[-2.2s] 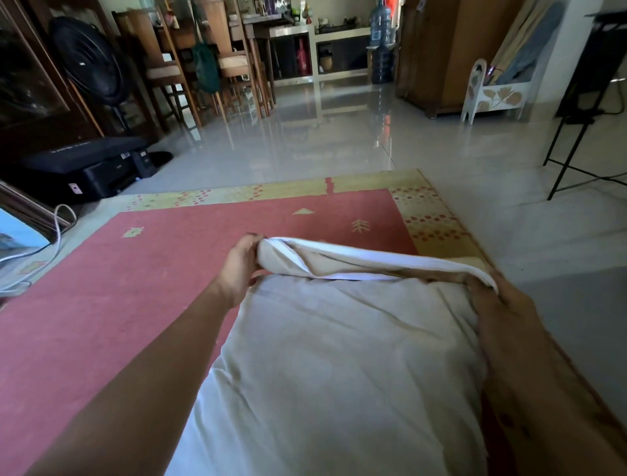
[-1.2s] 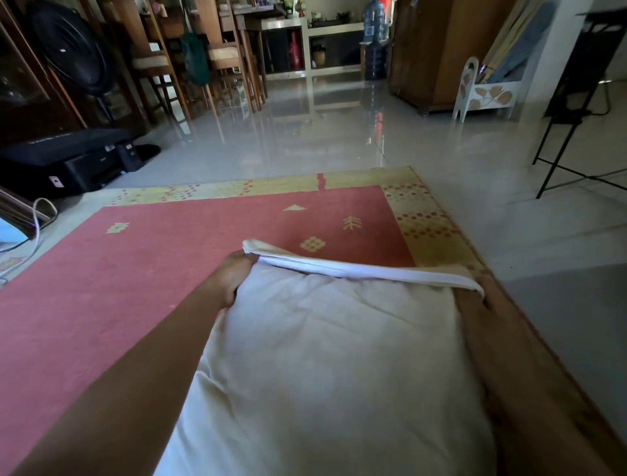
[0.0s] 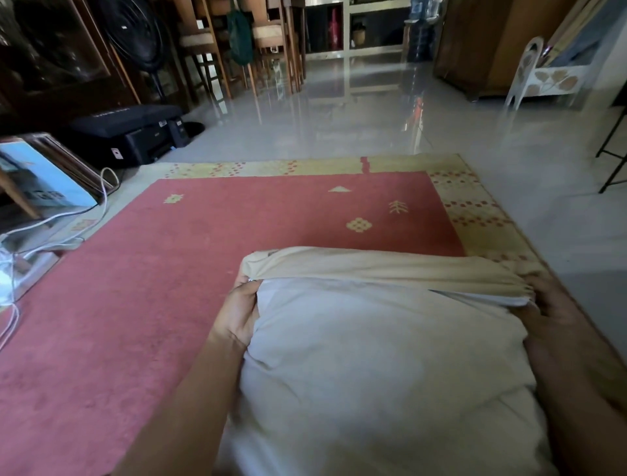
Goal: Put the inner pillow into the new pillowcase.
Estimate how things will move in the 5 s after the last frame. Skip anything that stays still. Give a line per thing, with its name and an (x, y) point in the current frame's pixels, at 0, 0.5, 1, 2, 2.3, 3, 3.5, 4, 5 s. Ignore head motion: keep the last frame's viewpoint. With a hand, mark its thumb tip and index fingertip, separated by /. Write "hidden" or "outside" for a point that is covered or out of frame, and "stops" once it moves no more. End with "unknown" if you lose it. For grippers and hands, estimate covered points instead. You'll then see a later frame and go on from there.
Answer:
white inner pillow: (387, 378) (388, 376) (388, 374) (362, 433) (363, 421) (379, 390) (403, 403) (414, 402) (410, 415)
beige zippered pillowcase: (387, 268) (386, 267) (385, 266) (319, 278) (311, 275) (324, 286) (361, 290) (413, 293) (451, 299)

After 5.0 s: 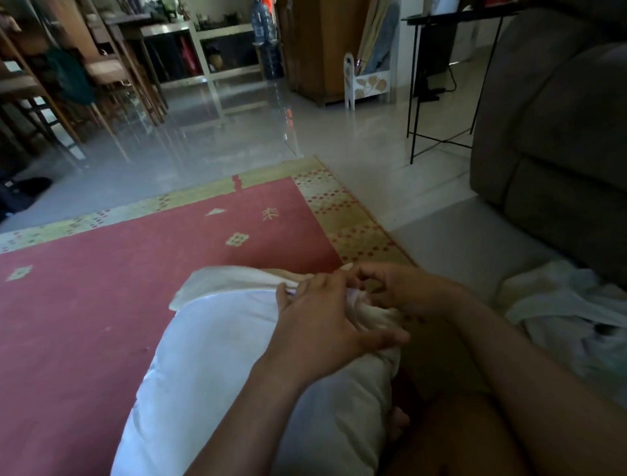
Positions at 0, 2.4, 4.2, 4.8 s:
white inner pillow: (245, 378) (191, 387) (280, 373) (257, 381)
beige zippered pillowcase: (250, 279) (218, 268) (288, 281) (266, 294)
left hand: (401, 330)/(365, 280) (215, 298)/(197, 255) (222, 304)/(228, 301) (212, 315)/(208, 322)
right hand: (356, 303)/(346, 292) (204, 283)/(223, 297) (370, 290)/(364, 288) (300, 313)/(298, 321)

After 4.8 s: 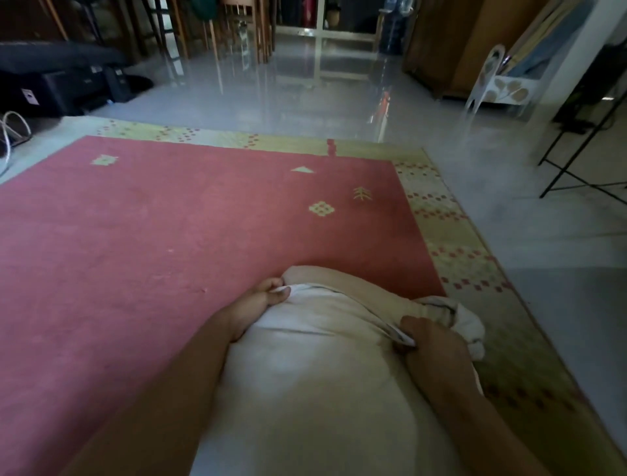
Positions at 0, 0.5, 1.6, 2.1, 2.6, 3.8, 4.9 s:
white inner pillow: (328, 393) (300, 388) (336, 449) (298, 427) (302, 415) (331, 422) (336, 419)
beige zippered pillowcase: (367, 292) (334, 210) (384, 269) (324, 276) (324, 273) (336, 281) (369, 235)
left hand: (291, 288)/(285, 293) (328, 275)/(267, 205) (350, 303)/(343, 285) (233, 301)/(237, 304) (266, 284)/(251, 269) (335, 322)/(336, 322) (394, 297)/(363, 277)
right hand: (407, 335)/(407, 346) (355, 327)/(372, 265) (351, 325)/(378, 317) (324, 323)/(328, 316) (325, 316)/(339, 318) (388, 327)/(391, 331) (388, 293)/(382, 259)

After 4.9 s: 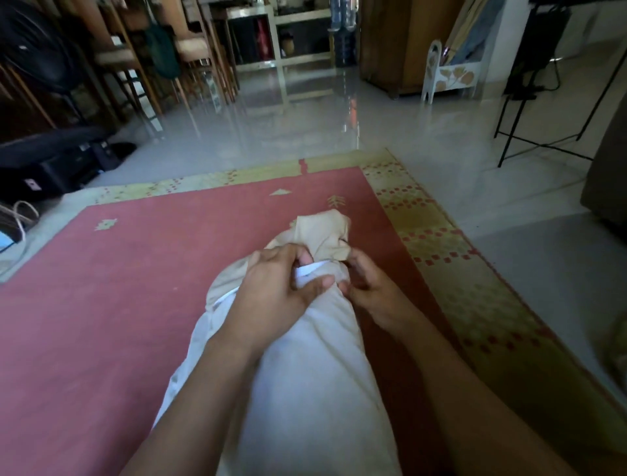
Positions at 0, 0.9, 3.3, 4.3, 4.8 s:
white inner pillow: (309, 378) (247, 392) (250, 399) (278, 390) (272, 410)
beige zippered pillowcase: (309, 236) (281, 229) (220, 279) (223, 286) (235, 297)
left hand: (334, 277)/(310, 268) (231, 268)/(231, 258) (171, 386)/(161, 344) (203, 335)/(196, 324) (204, 350)/(199, 340)
right hand: (330, 275)/(331, 252) (268, 286)/(287, 281) (307, 292)/(291, 279) (291, 303)/(294, 290) (302, 324)/(307, 323)

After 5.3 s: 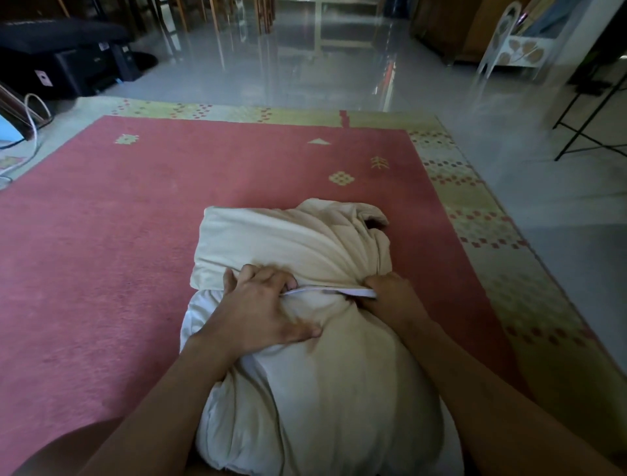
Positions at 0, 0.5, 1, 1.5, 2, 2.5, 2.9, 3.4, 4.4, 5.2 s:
white inner pillow: (328, 378) (328, 371) (483, 401) outside (532, 454) (478, 443) (479, 434) (475, 463) (309, 380) (307, 386)
beige zippered pillowcase: (294, 243) (295, 245) (473, 85) (566, 159) (501, 176) (544, 203) (525, 209) (524, 214) (326, 237) (329, 260)
left hand: (319, 334)/(297, 290) (300, 311)/(301, 288) (479, 181)/(442, 148) (491, 249)/(494, 266) (533, 303)/(476, 295) (445, 271)/(421, 270) (443, 283)/(456, 291) (502, 304)/(461, 275) (237, 321)/(250, 300) (255, 304)/(268, 303)
right hand: (354, 296)/(369, 301) (365, 286)/(394, 279) (454, 225)/(519, 147) (619, 267)/(607, 255) (505, 271)/(495, 264) (501, 298)/(576, 313) (466, 272)/(537, 297) (490, 336)/(496, 316) (373, 288)/(380, 268) (375, 321)/(381, 302)

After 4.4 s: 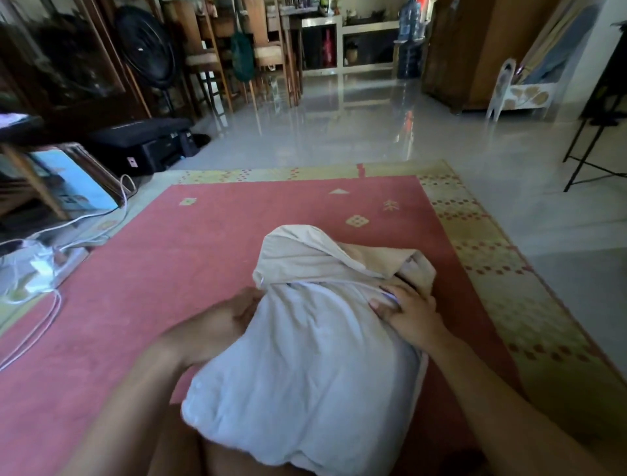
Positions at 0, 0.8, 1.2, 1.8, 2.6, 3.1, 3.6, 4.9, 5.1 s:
white inner pillow: (318, 368) (321, 381) (312, 387) (312, 391) (406, 352) (446, 381) (442, 398) (438, 390) (443, 389)
beige zippered pillowcase: (328, 263) (336, 283) (335, 289) (334, 294) (402, 166) (410, 199) (419, 216) stops
left hand: (266, 315)/(275, 305) (281, 317)/(291, 317) (297, 319)/(296, 317) (276, 330)/(280, 329) (391, 236)/(387, 242) (391, 260)/(395, 275) (407, 280)/(413, 292) (402, 290)/(391, 297) (413, 309)/(406, 273)
right hand: (368, 301)/(378, 289) (374, 330)/(379, 316) (372, 341)/(380, 339) (381, 334)/(396, 326) (385, 252)/(411, 230) (414, 279)/(433, 257) (426, 297)/(435, 285) (434, 286)/(439, 275) (438, 296)/(433, 267)

